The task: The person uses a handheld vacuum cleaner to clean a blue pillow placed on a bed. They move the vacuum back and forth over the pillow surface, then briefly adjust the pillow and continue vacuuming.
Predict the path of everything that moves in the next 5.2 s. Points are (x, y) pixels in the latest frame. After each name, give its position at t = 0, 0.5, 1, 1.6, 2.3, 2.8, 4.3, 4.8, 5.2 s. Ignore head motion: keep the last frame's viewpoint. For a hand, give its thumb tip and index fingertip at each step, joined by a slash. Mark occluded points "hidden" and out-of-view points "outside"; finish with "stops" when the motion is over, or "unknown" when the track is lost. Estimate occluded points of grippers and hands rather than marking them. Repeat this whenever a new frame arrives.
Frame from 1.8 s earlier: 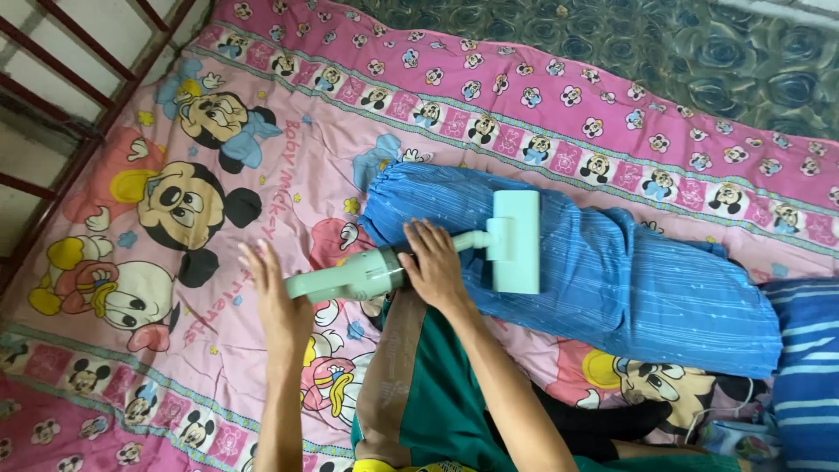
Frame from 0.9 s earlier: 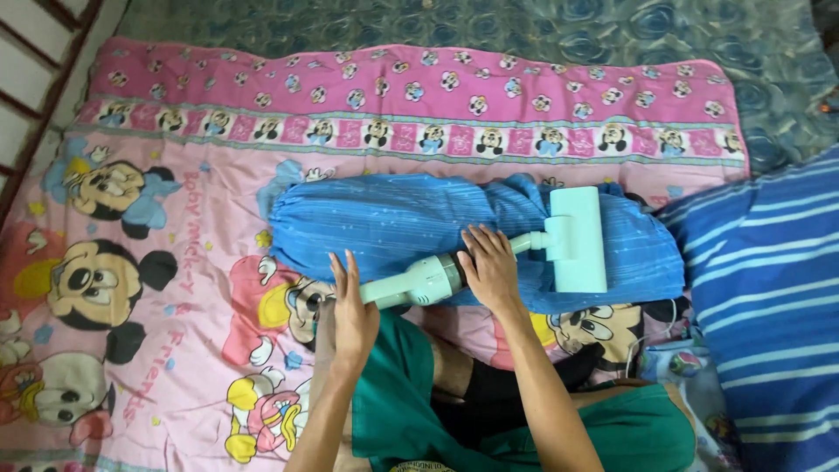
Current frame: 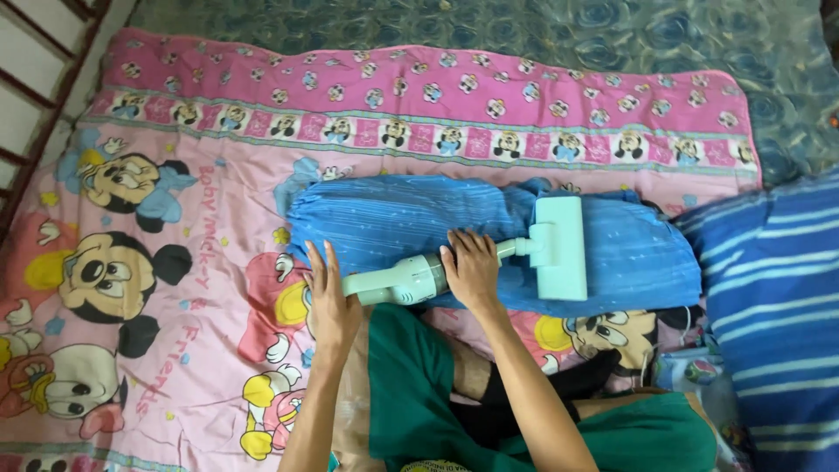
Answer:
mint green handheld vacuum cleaner: (433, 273) (332, 289) (299, 294) (406, 272) (501, 274) (479, 275) (241, 310) (260, 308) (323, 288)
left hand: (350, 297)/(328, 243) (243, 330)/(191, 282) (206, 318)/(157, 296) (320, 296)/(302, 248) (414, 294)/(418, 238) (394, 290)/(389, 236) (144, 364)/(63, 348) (159, 364)/(87, 351) (229, 319)/(175, 296)
right hand: (441, 247)/(448, 232) (337, 266)/(344, 240) (309, 279)/(315, 246) (416, 258)/(421, 230) (509, 254)/(514, 233) (486, 254)/(497, 229) (252, 302)/(248, 262) (269, 290)/(266, 265) (331, 270)/(332, 247)

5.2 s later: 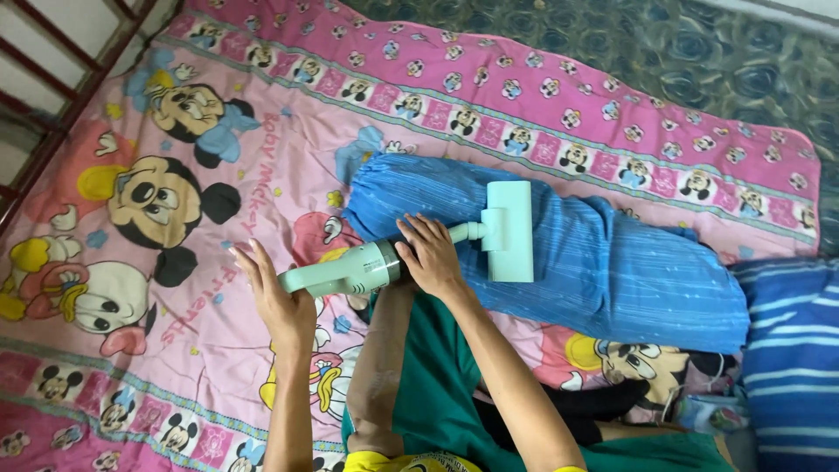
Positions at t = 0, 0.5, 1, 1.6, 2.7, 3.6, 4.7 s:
mint green handheld vacuum cleaner: (387, 261) (477, 267) (552, 283) (530, 273) (314, 270) (353, 269) (526, 278)
left hand: (294, 272)/(254, 238) (390, 278)/(374, 220) (465, 283)/(465, 234) (441, 271)/(447, 214) (213, 291)/(130, 277) (254, 272)/(205, 248) (442, 268)/(431, 223)
right hand: (395, 245)/(396, 222) (486, 249)/(486, 229) (566, 262)/(566, 248) (541, 252)/(548, 237) (322, 256)/(323, 224) (362, 254)/(362, 228) (532, 261)/(536, 240)

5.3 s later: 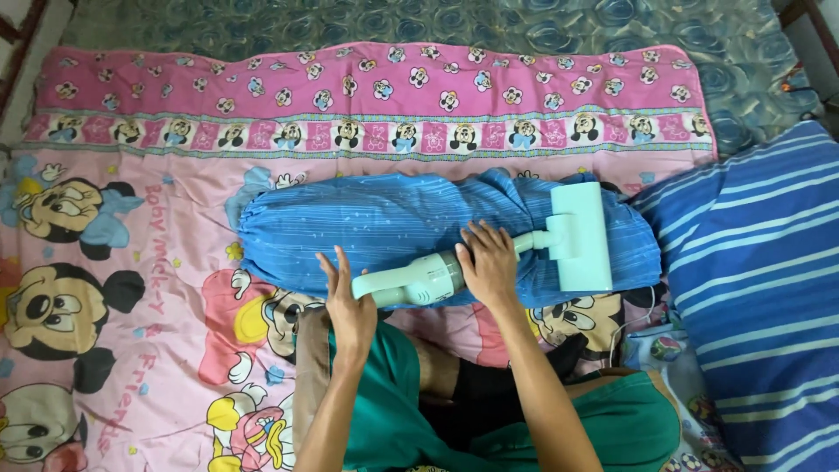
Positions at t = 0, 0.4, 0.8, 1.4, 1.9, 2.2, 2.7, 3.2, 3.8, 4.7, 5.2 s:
mint green handheld vacuum cleaner: (448, 271) (397, 280) (347, 288) (243, 317) (185, 339) (228, 319) (299, 296) (380, 279) (398, 278) (259, 309) (227, 317)
left hand: (356, 296)/(332, 245) (303, 308)/(279, 259) (253, 332)/(209, 281) (141, 359)/(65, 353) (72, 401)/outside (129, 375)/(45, 369) (205, 337)/(146, 313) (294, 308)/(252, 265) (304, 305)/(273, 261) (182, 364)/(97, 338) (145, 366)/(58, 361)
right hand: (456, 245)/(461, 230) (403, 254)/(409, 238) (351, 262)/(359, 245) (248, 299)/(254, 266) (195, 327)/(189, 288) (236, 303)/(232, 269) (310, 278)/(308, 246) (394, 260)/(395, 233) (408, 254)/(414, 226) (267, 282)/(264, 253) (238, 294)/(235, 265)

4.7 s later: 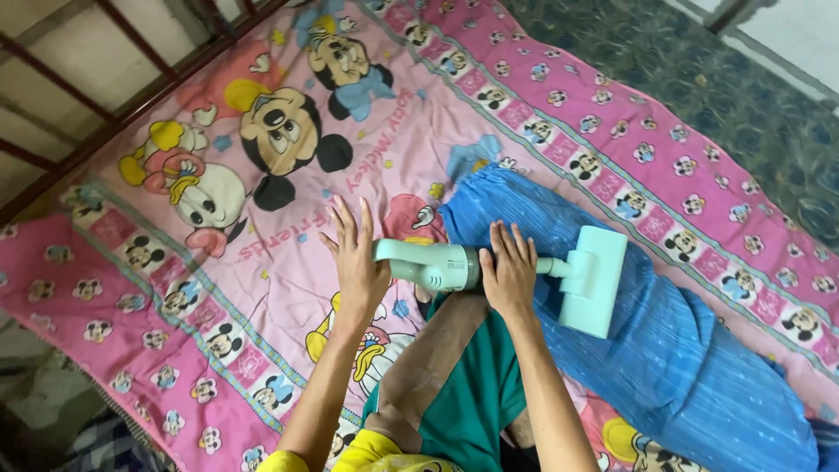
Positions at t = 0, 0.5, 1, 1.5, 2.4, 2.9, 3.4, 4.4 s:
mint green handheld vacuum cleaner: (468, 267) (443, 254) (481, 269) (556, 310) (625, 362) (604, 349) (542, 307) (453, 262)
left hand: (383, 260)/(365, 200) (361, 242)/(330, 196) (395, 258)/(383, 201) (468, 289)/(482, 226) (529, 321)/(563, 282) (524, 295)/(529, 253) (454, 277)/(460, 216) (362, 244)/(330, 203)
right hand: (481, 249)/(491, 224) (456, 242)/(464, 215) (495, 255)/(503, 232) (570, 296)/(580, 276) (647, 347)/(656, 335) (626, 337)/(633, 326) (562, 292)/(565, 280) (468, 245)/(473, 229)

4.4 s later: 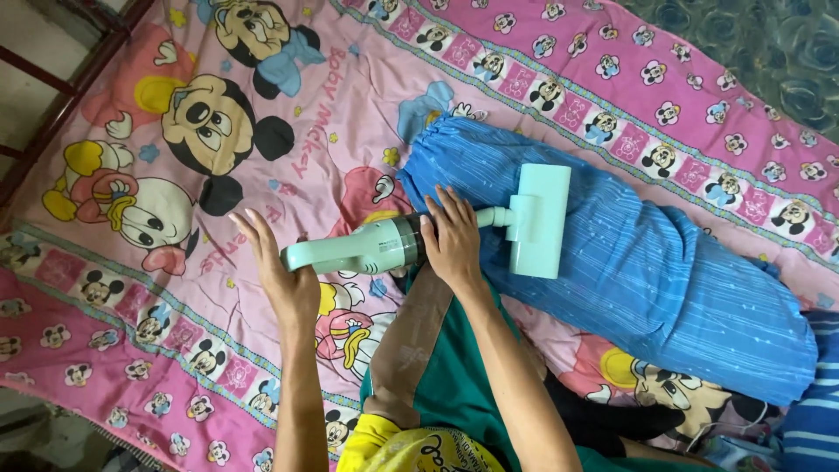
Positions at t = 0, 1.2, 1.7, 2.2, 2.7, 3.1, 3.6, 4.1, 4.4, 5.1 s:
mint green handheld vacuum cleaner: (406, 240) (591, 292) (625, 305) (555, 282) (467, 252) (422, 248) (477, 257) (580, 295) (643, 317) (550, 277)
left hand: (303, 243)/(249, 208) (499, 285)/(513, 227) (536, 288)/(555, 234) (455, 270)/(460, 214) (371, 256)/(355, 198) (326, 259)/(299, 207) (378, 240)/(362, 201) (494, 266)/(498, 223) (547, 293)/(571, 241) (461, 260)/(445, 205)
right hand: (421, 217)/(426, 198) (600, 265)/(603, 250) (638, 281)/(655, 261) (572, 257)/(589, 235) (474, 240)/(498, 202) (427, 243)/(449, 196) (487, 245)/(503, 207) (589, 273)/(609, 243) (669, 289)/(683, 266) (557, 249)/(579, 224)

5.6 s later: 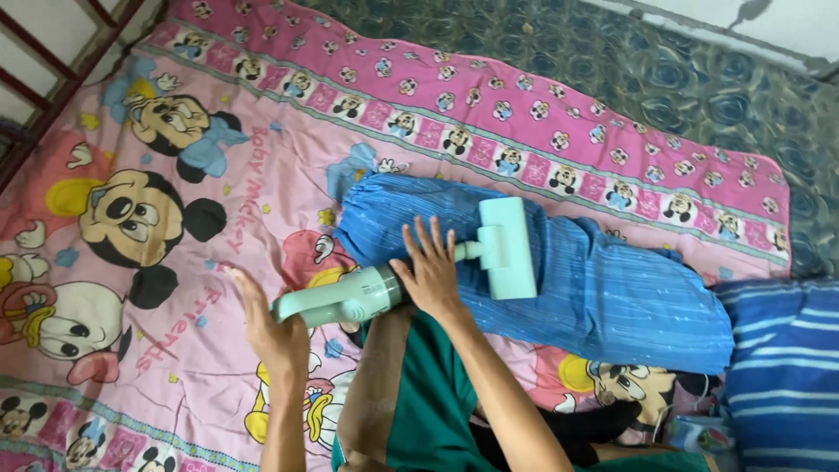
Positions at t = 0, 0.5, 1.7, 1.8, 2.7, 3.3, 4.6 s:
mint green handheld vacuum cleaner: (387, 285) (352, 285) (538, 303) (549, 305) (473, 300) (349, 295) (467, 299)
left hand: (288, 293)/(241, 270) (243, 336)/(182, 289) (452, 303)/(453, 252) (468, 298)/(466, 256) (378, 312)/(360, 246) (234, 335)/(177, 286) (370, 310)/(356, 252)
right hand: (389, 261)/(403, 227) (358, 267)/(366, 227) (541, 280)/(558, 253) (552, 283)/(572, 257) (482, 275)/(492, 248) (359, 273)/(365, 236) (478, 279)/(484, 248)

